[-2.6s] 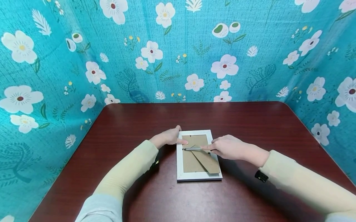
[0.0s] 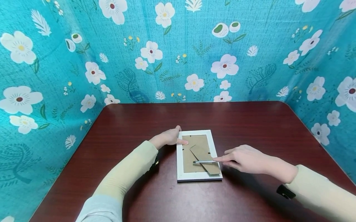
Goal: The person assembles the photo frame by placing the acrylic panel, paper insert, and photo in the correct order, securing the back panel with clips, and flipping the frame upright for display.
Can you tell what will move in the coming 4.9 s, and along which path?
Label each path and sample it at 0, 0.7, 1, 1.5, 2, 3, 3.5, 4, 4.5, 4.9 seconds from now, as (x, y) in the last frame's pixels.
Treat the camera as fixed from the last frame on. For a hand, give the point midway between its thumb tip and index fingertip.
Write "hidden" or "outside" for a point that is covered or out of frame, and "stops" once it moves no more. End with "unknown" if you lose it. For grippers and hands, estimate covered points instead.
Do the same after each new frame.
black and yellow screwdriver: (224, 162) (227, 166) stops
right hand: (223, 163) (227, 169) (227, 168) (227, 170) (227, 171) (228, 170) (227, 171) (227, 171) stops

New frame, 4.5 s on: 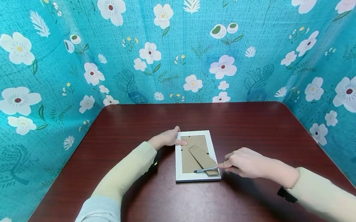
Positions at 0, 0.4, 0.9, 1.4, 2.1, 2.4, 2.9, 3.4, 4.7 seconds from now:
black and yellow screwdriver: (224, 166) (224, 166) (226, 164) (227, 151) (243, 141) stops
right hand: (225, 170) (225, 168) (224, 167) (226, 153) (245, 144) (247, 143) (249, 144) (249, 144) (225, 135)

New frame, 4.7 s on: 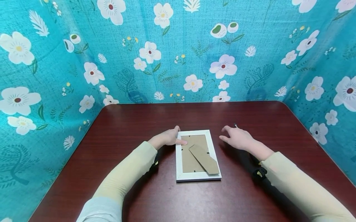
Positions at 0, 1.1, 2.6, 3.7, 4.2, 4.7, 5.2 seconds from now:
white photo frame: (197, 154) (197, 154) (197, 155) (197, 153) (200, 151) (202, 149) (200, 147)
left hand: (187, 138) (187, 137) (181, 149) (180, 146) (185, 144) (194, 150) (196, 144)
right hand: (225, 135) (210, 139) (210, 139) (211, 139) stops

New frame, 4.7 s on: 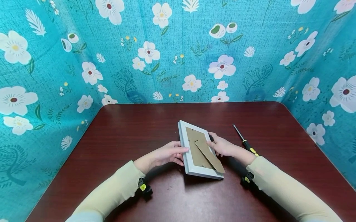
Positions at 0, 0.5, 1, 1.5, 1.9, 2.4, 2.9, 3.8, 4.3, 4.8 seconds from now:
white photo frame: (200, 150) (199, 148) (194, 141) (192, 137) (194, 134) (195, 133) (195, 134) (192, 137) (193, 140) (194, 142)
left hand: (193, 150) (194, 145) (196, 140) (199, 141) (201, 141) (196, 134) (183, 128) (179, 135) stops
right hand: (211, 138) (209, 137) (206, 115) (193, 106) (194, 106) (201, 106) (211, 105) (210, 121) (211, 129) (212, 132)

